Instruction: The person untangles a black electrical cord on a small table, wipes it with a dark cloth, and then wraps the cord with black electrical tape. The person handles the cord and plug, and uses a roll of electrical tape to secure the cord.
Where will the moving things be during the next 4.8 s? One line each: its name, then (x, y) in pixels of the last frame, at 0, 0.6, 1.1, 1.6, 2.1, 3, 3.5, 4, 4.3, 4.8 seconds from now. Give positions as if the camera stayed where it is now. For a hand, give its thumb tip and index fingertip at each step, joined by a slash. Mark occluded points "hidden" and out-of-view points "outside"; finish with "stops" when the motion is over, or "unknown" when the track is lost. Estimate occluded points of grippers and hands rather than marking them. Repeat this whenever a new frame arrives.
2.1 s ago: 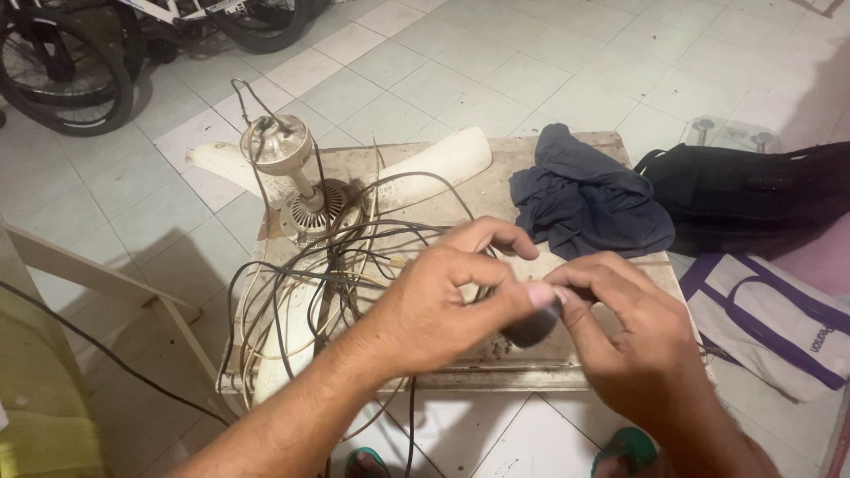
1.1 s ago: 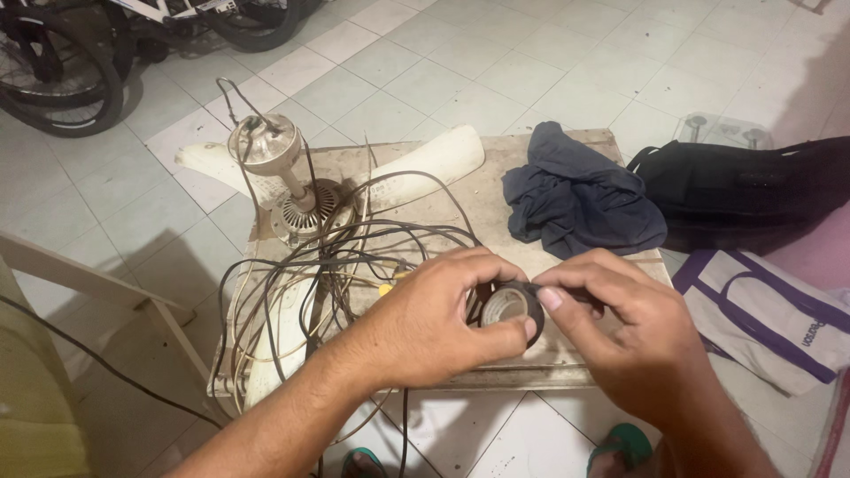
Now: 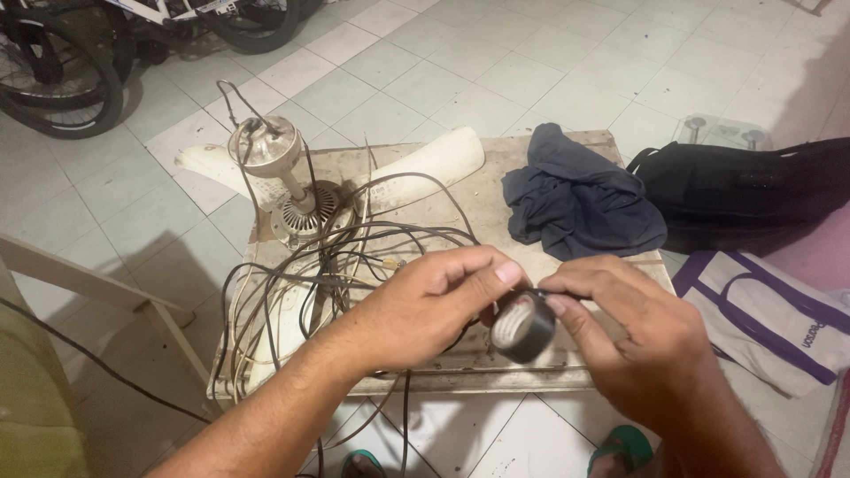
roll of black electrical tape: (522, 328) (534, 334) (509, 254) (535, 296) (545, 309) (503, 304) (510, 297) (494, 279) (497, 266) (500, 265)
black electrical cord with plug: (533, 291) (518, 298) (528, 295) (513, 292) (530, 278) (525, 307) (521, 311) (519, 304) (525, 298) (530, 296)
left hand: (514, 278)/(524, 299) (537, 315)/(541, 286) (494, 265)/(509, 286) (511, 283)/(522, 266) (519, 276)/(530, 283) (525, 343)/(515, 308) (538, 332)/(518, 289) (516, 277)/(527, 273) (516, 271)/(521, 254) (520, 273)/(530, 251)
right hand: (552, 302)/(555, 285) (558, 299)/(556, 281) (546, 303)/(550, 285) (558, 297)/(561, 281) (565, 282)/(567, 266) (556, 313)/(547, 292) (548, 317)/(548, 308) (539, 319)/(542, 303) (542, 322)/(547, 288) (544, 318)/(546, 291)

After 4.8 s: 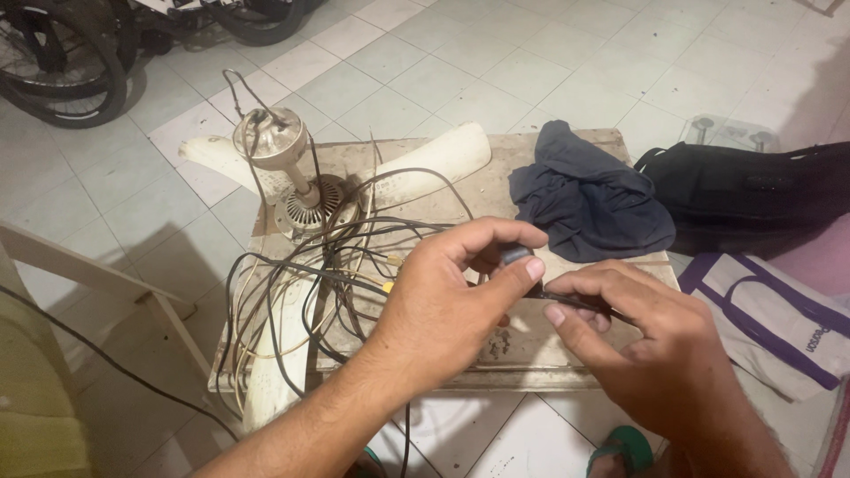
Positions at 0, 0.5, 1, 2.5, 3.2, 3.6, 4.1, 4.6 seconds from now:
roll of black electrical tape: (514, 262) (531, 258) (550, 255) (552, 312) (568, 308) (575, 288) (573, 299) (564, 294)
black electrical cord with plug: (543, 295) (547, 297) (538, 291) (530, 277) (563, 308) (563, 313) (588, 322) (568, 321)
left hand: (535, 270)/(544, 249) (534, 279)/(529, 204) (536, 305)/(528, 287) (519, 284)/(510, 284) (550, 320)/(544, 312) (550, 335)/(544, 318) (550, 336)/(566, 302) (543, 331)/(558, 308)
right hand: (556, 317)/(559, 290) (555, 313)/(555, 273) (576, 277)/(558, 270) (584, 351)/(560, 350) (583, 312)/(575, 285) (592, 309)/(581, 268) (599, 278)/(561, 271) (597, 267)/(560, 264)

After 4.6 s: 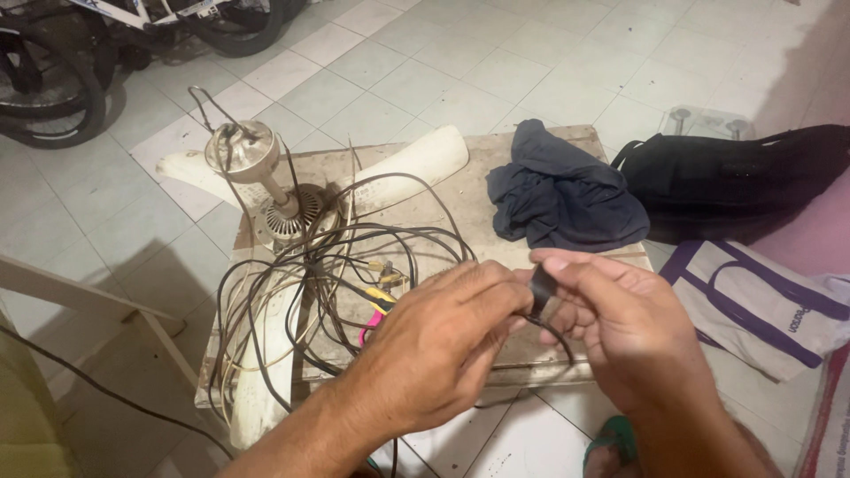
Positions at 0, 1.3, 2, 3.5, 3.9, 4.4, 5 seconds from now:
roll of black electrical tape: (539, 292) (566, 252) (510, 309) (541, 355) (527, 290) (522, 323) (601, 339)
black electrical cord with plug: (535, 320) (544, 302) (510, 263) (532, 317) (524, 277) (514, 268) (524, 301)
left hand: (513, 331)/(525, 308) (511, 324)/(525, 298) (493, 270)/(493, 236) (520, 323)/(508, 323) (509, 281)/(509, 300) (499, 264)/(505, 289) (503, 305)/(493, 309)
right hand: (569, 264)/(535, 262) (604, 224)/(572, 216) (540, 295)/(535, 282) (572, 236)/(562, 277) (576, 305)/(550, 300) (547, 301)/(522, 286) (594, 270)/(569, 293)

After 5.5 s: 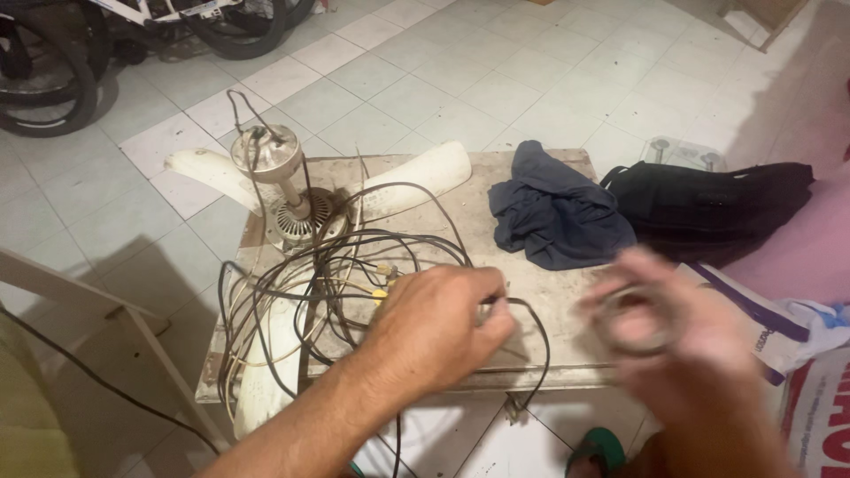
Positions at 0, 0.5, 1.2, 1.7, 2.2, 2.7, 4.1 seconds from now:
roll of black electrical tape: (637, 320) (561, 357) (519, 360) (493, 365) (516, 294) (493, 268) (508, 325)
black electrical cord with plug: (511, 301) (515, 289) (504, 275) (512, 281) (527, 264) (491, 226) (501, 276)
left hand: (503, 309)/(493, 311) (500, 289)/(509, 306) (490, 268)/(491, 291) (500, 279)/(501, 287) (514, 260)/(517, 266) (482, 220)/(488, 229) (493, 278)/(494, 282)
right hand: (647, 260)/(622, 273) (558, 300)/(540, 316) (534, 310)/(512, 309) (514, 324)/(491, 321) (536, 339)/(531, 345) (681, 206)/(698, 217) (508, 298)/(510, 294)

